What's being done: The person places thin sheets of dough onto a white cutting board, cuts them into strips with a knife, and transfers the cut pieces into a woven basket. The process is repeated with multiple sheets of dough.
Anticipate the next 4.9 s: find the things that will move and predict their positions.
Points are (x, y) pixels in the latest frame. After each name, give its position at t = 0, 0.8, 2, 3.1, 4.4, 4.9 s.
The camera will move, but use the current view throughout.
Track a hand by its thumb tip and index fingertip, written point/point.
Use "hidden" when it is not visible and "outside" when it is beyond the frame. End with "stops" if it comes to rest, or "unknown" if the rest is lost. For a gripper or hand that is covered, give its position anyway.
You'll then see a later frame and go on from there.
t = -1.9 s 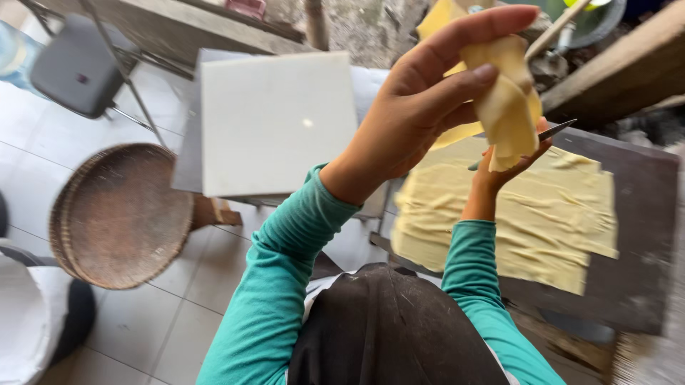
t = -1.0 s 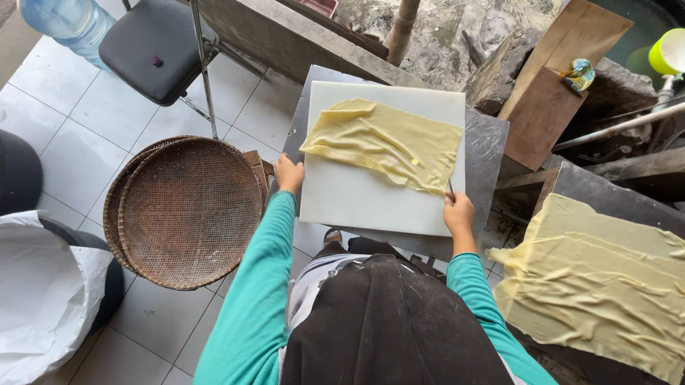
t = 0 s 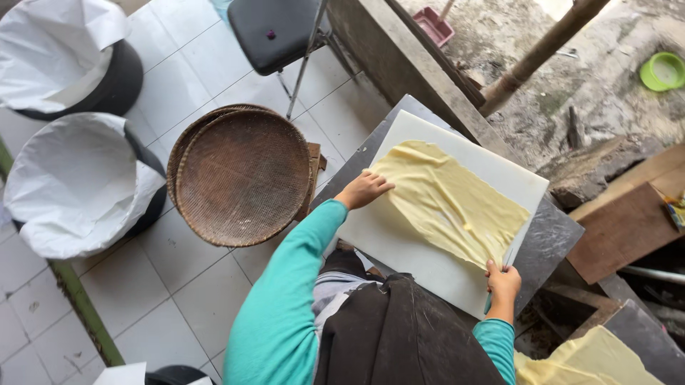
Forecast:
knife with teal handle: (501, 269) (536, 197) hidden (489, 221) hidden (525, 204)
rectangular yellow dough sheet: (452, 203) (447, 200) (465, 177) stops
left hand: (379, 191)/(388, 188) (413, 141)/(411, 130) (384, 158)/(407, 134) (372, 176)/(397, 143) (362, 184)/(385, 150) (427, 160)/(436, 127)
right hand: (487, 256)/(493, 264) (521, 201)/(538, 200) (516, 224)/(498, 201) (513, 244)/(496, 221) (454, 212)/(436, 198) (526, 220)/(533, 204)

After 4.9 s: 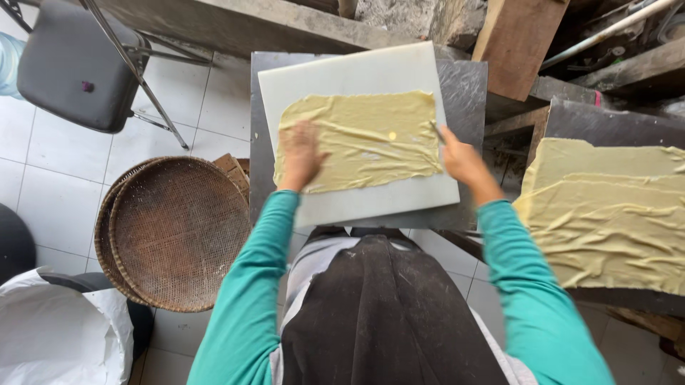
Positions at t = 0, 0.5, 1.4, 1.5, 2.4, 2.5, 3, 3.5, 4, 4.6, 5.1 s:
white cutting board: (360, 135) (360, 135) (360, 135) (360, 135) (360, 135) (360, 135) (360, 135) (360, 135) (393, 154) (221, 291) (202, 325)
knife with teal handle: (439, 134) (419, 151) (405, 174) (409, 211) (388, 214) (385, 197) (348, 127) (458, 198) (491, 190) (331, 207) (254, 244)
rectangular yellow dough sheet: (361, 141) (361, 141) (361, 141) (361, 141) (361, 141) (361, 141) (361, 141) (361, 141) (387, 158) (231, 275) (200, 234)
left hand: (331, 152)/(315, 118) (410, 134)/(406, 108) (380, 128)/(375, 104) (381, 129)/(376, 105) (372, 133)/(365, 110) (364, 131)/(356, 107) (338, 135)/(329, 112) (316, 170)/(296, 158) (313, 205)/(307, 204) (199, 366)/(209, 364) (189, 383)/(193, 383)
right hand: (448, 149)/(445, 129) (418, 178)/(425, 150) (403, 200)/(408, 173) (405, 236)/(412, 211) (384, 243)/(391, 215) (383, 217)/(390, 192) (347, 151)/(354, 125) (448, 192)/(454, 193) (480, 194)/(485, 204) (332, 230)/(338, 233) (261, 260)/(272, 265)

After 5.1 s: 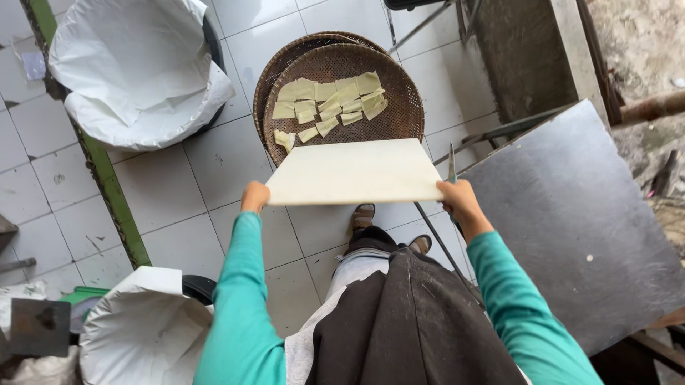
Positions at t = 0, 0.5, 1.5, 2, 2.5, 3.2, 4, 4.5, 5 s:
white cutting board: (355, 171) (503, 199) (620, 236) stops
knife with teal handle: (452, 168) (572, 319) outside outside outside (648, 336) (561, 167) (568, 230) (592, 255)
tapered yellow dough sheet: outside outside outside outside outside (639, 255) (655, 248) stops
small yellow dough scrap: hidden hidden hidden hidden hidden hidden hidden (510, 168) (451, 129)
left hand: (266, 189)/(264, 192) (377, 173)/(374, 175) outside/(630, 365) outside outside (547, 160)/(546, 145) (544, 164)/(547, 155) (550, 164)/(553, 155) (492, 125)/(487, 122)
right hand: (440, 183)/(440, 194) (557, 310)/(547, 309) outside outside outside (633, 326)/(639, 332) (551, 179)/(564, 168) (558, 246)/(577, 229) (580, 259)/(602, 257)

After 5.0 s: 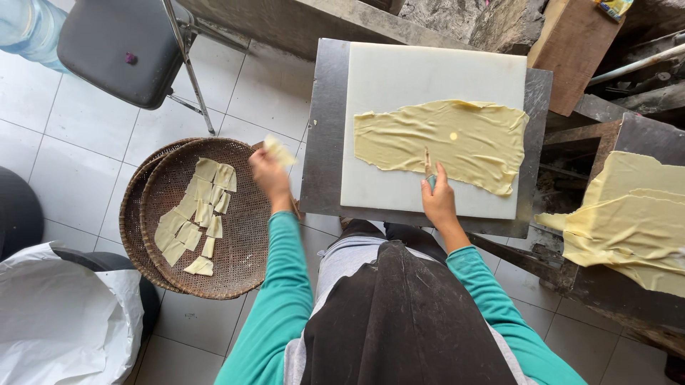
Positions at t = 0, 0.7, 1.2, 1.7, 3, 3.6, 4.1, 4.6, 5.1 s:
knife with teal handle: (429, 169) (417, 175) (418, 165) (399, 154) (358, 132) (390, 115) (544, 151) (534, 163) (525, 175)
small yellow dough scrap: (278, 151) (228, 199) stops
left hand: (267, 152)/(264, 151) (362, 116)/(359, 114) (364, 134)/(358, 130) (359, 152)/(342, 122) (336, 118)/(335, 107) (375, 134)/(393, 110) (373, 132)/(386, 101) (342, 160)/(351, 123) (349, 158)/(359, 119)
right hand: (424, 181)/(437, 163) (417, 177)/(415, 173) (417, 174)/(421, 167) (403, 163)/(400, 149) (384, 139)/(359, 132) (416, 127)/(392, 116) (564, 165)/(542, 149) (363, 148)/(344, 142) (557, 195)/(528, 174)

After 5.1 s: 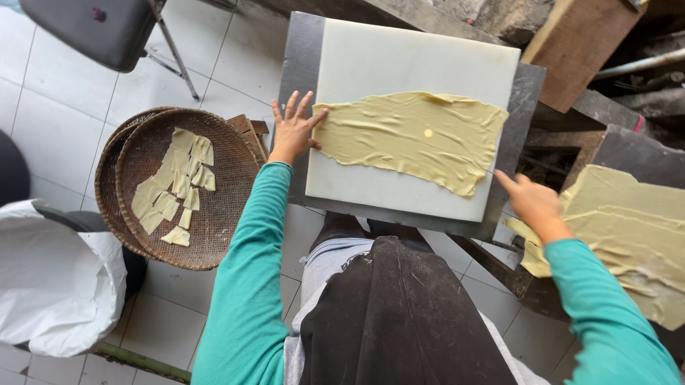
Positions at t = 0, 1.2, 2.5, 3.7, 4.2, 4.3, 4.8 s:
white cutting board: (408, 121) (408, 121) (408, 121) (351, 190) (153, 243) (190, 258) (223, 240)
knife with teal handle: (493, 172) (401, 84) (464, 70) (469, 207) (233, 161) (237, 173) (365, 214)
tapered yellow dough sheet: (412, 138) (412, 138) (412, 138) (364, 176) (174, 212) (190, 225) (202, 213)
left hand: (319, 150)/(328, 110) (388, 110)/(390, 85) (447, 96)/(455, 69) (252, 222)/(260, 228) (153, 320)/(164, 319) (180, 325)/(188, 327) (173, 318)/(188, 317)
right hand: (522, 194)/(497, 172) (398, 107)/(406, 88) (455, 91)/(466, 77) (453, 207)/(450, 211) (231, 173)/(249, 179) (238, 185)/(253, 189) (354, 223)/(356, 227)

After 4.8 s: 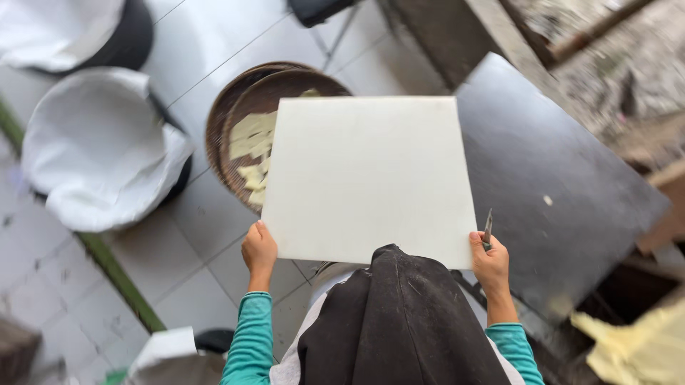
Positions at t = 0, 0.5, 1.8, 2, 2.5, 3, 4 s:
white cutting board: (367, 179) (565, 186) (591, 173) stops
knife with teal handle: (488, 230) hidden outside outside outside (588, 281) (610, 264)
long yellow dough sheet: (642, 353) (642, 353) outside outside outside (542, 182) (538, 174)
left hand: (261, 223)/(266, 231) (428, 156)/(421, 160) (628, 295)/(626, 296) (621, 266)/(625, 265) (569, 64)/(575, 57) (498, 174)/(510, 153) (589, 175)/(602, 159)
right hand: (474, 232)/(468, 238) (578, 277)/(572, 283) outside outside outside (586, 270)/(596, 273) (589, 250)/(605, 267)

